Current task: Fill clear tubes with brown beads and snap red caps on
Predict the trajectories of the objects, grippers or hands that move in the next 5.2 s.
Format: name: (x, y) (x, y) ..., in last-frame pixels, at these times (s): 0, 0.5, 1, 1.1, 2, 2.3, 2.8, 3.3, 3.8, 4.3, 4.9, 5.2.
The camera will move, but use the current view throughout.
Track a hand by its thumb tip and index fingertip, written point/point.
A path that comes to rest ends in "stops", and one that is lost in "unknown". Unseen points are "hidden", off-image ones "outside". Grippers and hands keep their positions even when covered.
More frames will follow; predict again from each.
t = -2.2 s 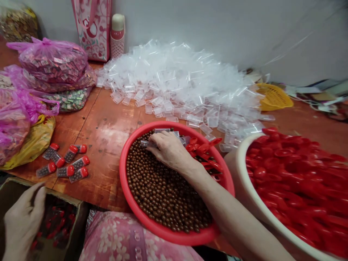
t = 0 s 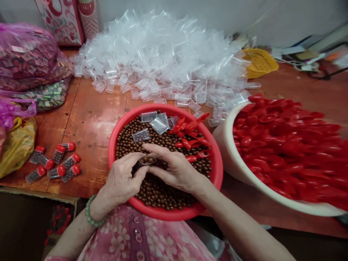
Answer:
clear plastic tube: (146, 161) (143, 160) (135, 158) (134, 154) (135, 150) (134, 152) (138, 149) (138, 152) (136, 155) (134, 158) (134, 158) (131, 155)
red plastic cap: hidden hidden hidden hidden hidden hidden hidden (175, 139) (178, 143) (151, 156) (151, 158) (150, 154)
clear plastic tube: (141, 136) (141, 136) (141, 136) (137, 136) (161, 133) (150, 138) (138, 127) stops
left hand: (145, 166)/(151, 158) (141, 164)/(147, 159) (138, 164)/(140, 157) (137, 160)/(138, 153) (148, 157)/(143, 148) (146, 156)/(144, 150) (146, 154)/(145, 146) (149, 158)/(148, 149) (150, 161)/(148, 155) (153, 165)/(148, 148) (149, 159)/(149, 153) (149, 156)/(146, 152)
right hand: (148, 166)/(141, 150) (148, 167)/(151, 164) (145, 140)/(142, 134) (142, 138)/(138, 134) (163, 137)/(164, 122) (146, 144)/(146, 134) (183, 141)/(184, 140) (176, 147)/(175, 140) (177, 148)/(175, 139) (158, 160)/(146, 160) (153, 169)/(147, 167) (162, 162)/(161, 155)

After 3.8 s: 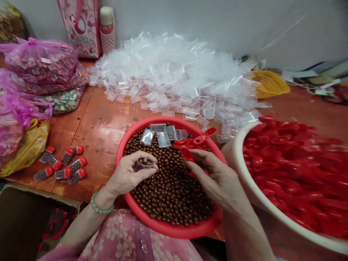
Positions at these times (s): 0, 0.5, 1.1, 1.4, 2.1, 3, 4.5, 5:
clear plastic tube: (145, 164) (143, 167) (142, 167) (140, 163) (144, 168) (145, 169) (141, 178) (105, 192)
red plastic cap: (187, 156) (159, 166) (159, 168) (159, 164) (159, 170) (147, 161) (144, 165) (106, 184)
left hand: (159, 172)/(157, 165) (162, 176)/(157, 158) (158, 169)/(158, 163) (159, 166)/(155, 162) (161, 174)/(158, 171) (169, 183)/(159, 181) (140, 147)/(150, 178) (101, 174)/(117, 188)
right hand: (186, 161)/(184, 152) (167, 171)/(155, 170) (161, 179)/(155, 177) (171, 173)/(170, 167) (161, 175)/(158, 166) (148, 164)/(146, 164) (139, 179)/(138, 159) (142, 194)/(135, 170)

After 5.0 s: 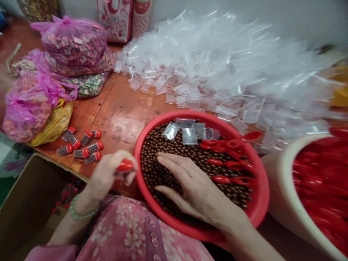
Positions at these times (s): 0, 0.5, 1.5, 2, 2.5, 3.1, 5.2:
red plastic cap: (125, 166) (36, 200) hidden hidden hidden hidden hidden
bead-filled tube with red cap: (82, 154) (82, 154) (86, 156) (88, 157) (117, 155) (168, 159) hidden
bunch of empty clear tubes: hidden hidden hidden hidden hidden (199, 88) (184, 97)
left hand: (122, 155)/(135, 172) (38, 180)/(35, 185) (92, 161)/(94, 149) (96, 159)/(93, 150) (127, 160)/(121, 144) (166, 163)/(171, 150) (171, 104)/(172, 97)
right hand: (158, 184)/(155, 159) (160, 180)/(147, 175) (158, 173)/(151, 169) (180, 211)/(171, 184) (166, 183)/(162, 170) (170, 159)/(166, 151) unknown

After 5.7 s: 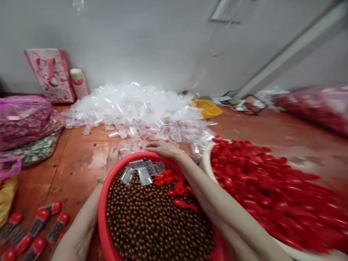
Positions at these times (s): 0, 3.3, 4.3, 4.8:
clear plastic tube: (128, 175) (128, 175) (133, 194) (136, 205)
red basin of brown beads: (160, 216) (166, 226) stops
right hand: (150, 147)/(150, 149) (182, 181)/(184, 171) (135, 188)/(130, 189) (136, 219)/(125, 206)

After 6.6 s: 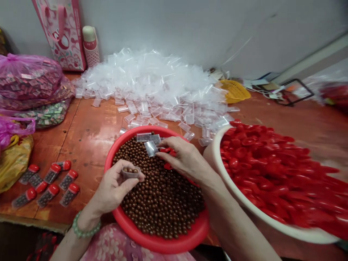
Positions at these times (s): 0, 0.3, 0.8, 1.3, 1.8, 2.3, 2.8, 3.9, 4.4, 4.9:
clear plastic tube: (130, 173) (135, 171) (136, 170) (135, 170) (136, 172) (140, 178) (138, 173) (139, 174) (137, 177) hidden
red plastic cap: hidden hidden (173, 165) (168, 160) (137, 166) (140, 173) (140, 169) (133, 166) (132, 169) hidden
clear plastic tube: (151, 149) (150, 146) (137, 154) stops
left hand: (139, 177)/(138, 172) (140, 175)/(142, 167) (144, 177)/(144, 171) (148, 183)/(144, 171) (145, 183)/(149, 168) (145, 186)/(146, 184) (140, 172)/(142, 175) (139, 172)/(145, 171) (141, 173)/(143, 175) unknown
right hand: (157, 152)/(157, 149) (149, 151)/(148, 142) (171, 166)/(165, 163) (167, 165)/(160, 156) (141, 171)/(136, 169) (144, 179)/(139, 182) (151, 177)/(147, 159) (127, 183)/(129, 162) (124, 188)/(126, 164) (141, 157)/(138, 149)

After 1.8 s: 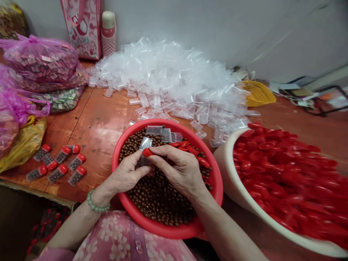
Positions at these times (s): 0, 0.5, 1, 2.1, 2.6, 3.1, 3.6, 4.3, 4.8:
red plastic cap: (147, 152) (149, 160) (150, 155) (143, 152) (141, 155) hidden hidden hidden hidden
clear plastic tube: (146, 144) (146, 144) (146, 144) (146, 144) (146, 144) (145, 145) (142, 151) (146, 161) (152, 178)
left hand: (153, 169)/(159, 156) (152, 173)/(153, 171) (151, 157)/(151, 163) (149, 158)/(154, 159) (151, 159)/(151, 163) unknown
right hand: (151, 157)/(146, 154) (153, 165)/(148, 167) (160, 163)/(159, 146) (135, 168)/(140, 147) (132, 172)/(137, 149) (150, 147)/(147, 139) (140, 156)/(140, 149) (142, 164)/(142, 170) (144, 169)/(149, 173)

